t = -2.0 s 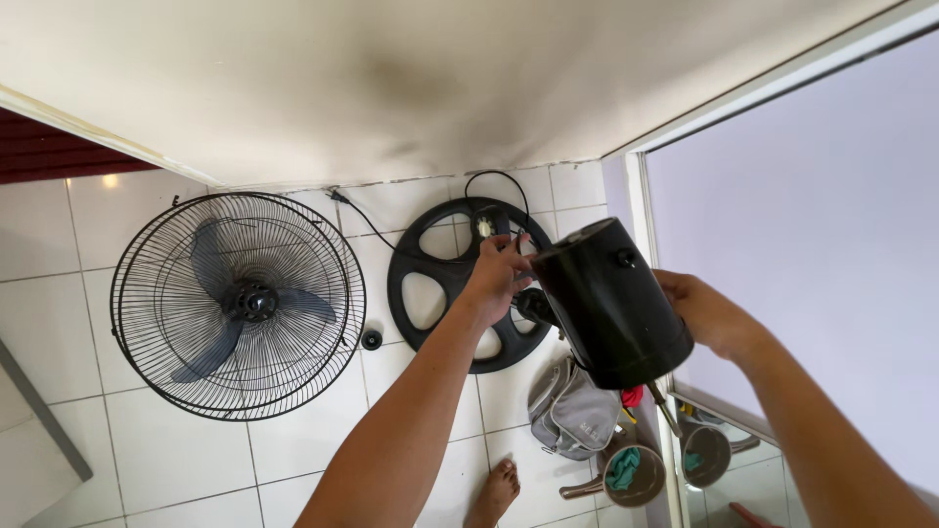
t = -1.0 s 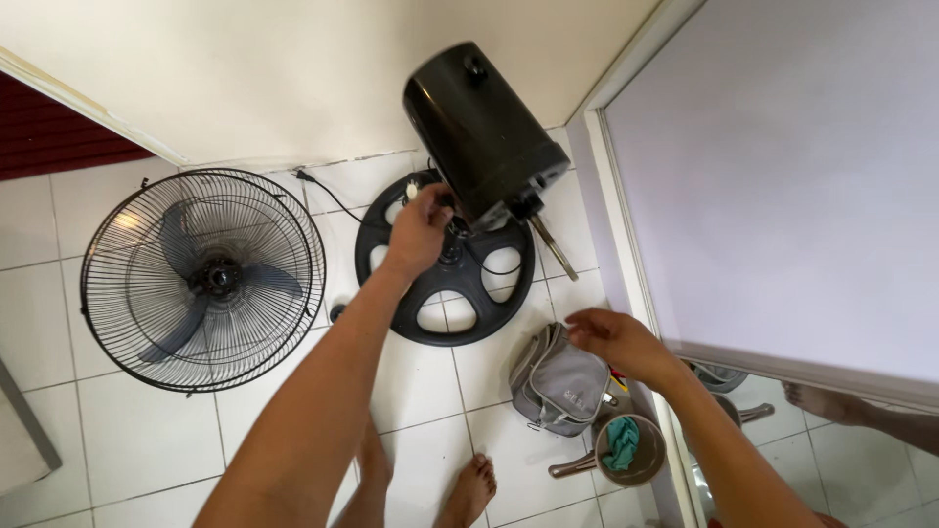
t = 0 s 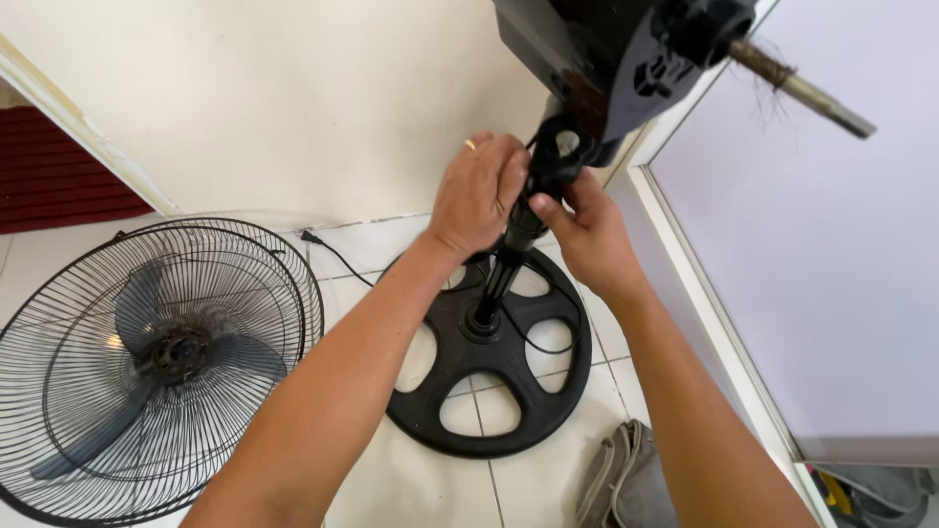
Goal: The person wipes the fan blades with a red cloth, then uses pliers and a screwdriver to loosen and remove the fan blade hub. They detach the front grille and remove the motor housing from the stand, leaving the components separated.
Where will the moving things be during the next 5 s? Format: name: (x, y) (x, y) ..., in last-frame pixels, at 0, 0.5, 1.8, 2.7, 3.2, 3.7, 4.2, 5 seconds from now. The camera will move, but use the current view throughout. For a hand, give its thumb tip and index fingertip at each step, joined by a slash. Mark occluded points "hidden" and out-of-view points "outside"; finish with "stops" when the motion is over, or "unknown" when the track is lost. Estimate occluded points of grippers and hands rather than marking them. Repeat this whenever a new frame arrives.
black fan motor housing: (616, 44) (607, 39) outside outside outside outside outside outside
left hand: (524, 152)/(519, 160) (511, 147)/(510, 162) (509, 131)/(512, 118) (519, 133)/(523, 108) (523, 134)/(524, 110) (516, 124)/(522, 114) (521, 129)/(524, 110) (521, 132)/(521, 132)
right hand: (540, 200)/(544, 174) (533, 192)/(543, 165) (524, 171)/(548, 135) (530, 167)/(551, 132) (530, 167)/(551, 132) (544, 154)/(573, 85) (548, 124)/(580, 73) (561, 118)/(571, 65)

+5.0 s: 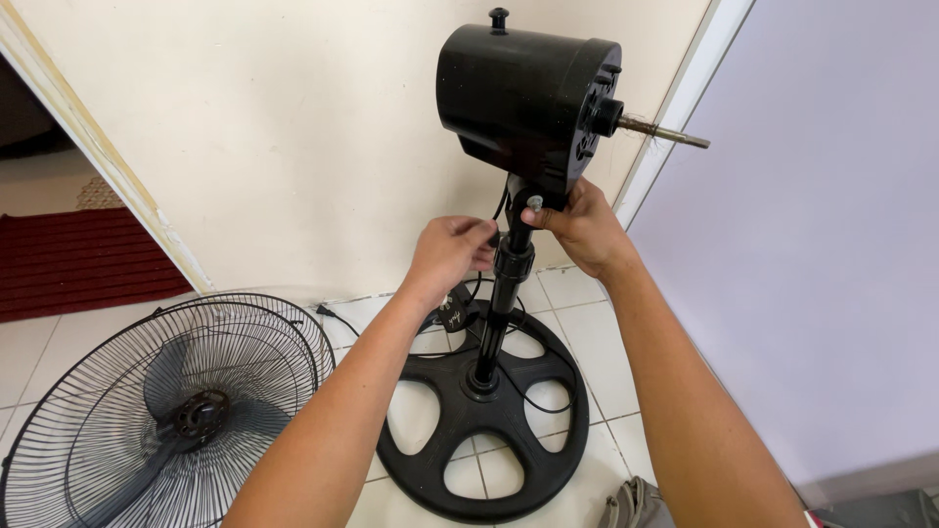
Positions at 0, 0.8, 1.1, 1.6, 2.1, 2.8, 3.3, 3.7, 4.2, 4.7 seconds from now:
black fan motor housing: (527, 103) (523, 101) (516, 103) (511, 100) (511, 100) (506, 96) (500, 102) (497, 81) (513, 40) (521, 82)
small black screw knob: (493, 239) (492, 233) (489, 229) (488, 229) (487, 225) (484, 229) (453, 256) (396, 365) hidden hidden
left hand: (495, 229)/(496, 230) (500, 233)/(497, 225) (500, 233)/(493, 212) (496, 235)/(490, 217) (494, 222)/(492, 219) (483, 214)/(492, 229) (447, 257)/(456, 243) (407, 369)/(398, 359) (378, 433)/(374, 423) (435, 317)/(420, 306)
right hand: (524, 219)/(530, 183) (523, 211)/(529, 171) (521, 208)/(526, 169) (515, 211)/(520, 172) (516, 206)/(520, 170) (514, 206)/(515, 166) (512, 211)/(511, 175) (509, 198)/(509, 161) (522, 177)/(524, 144) (535, 209)/(532, 170)

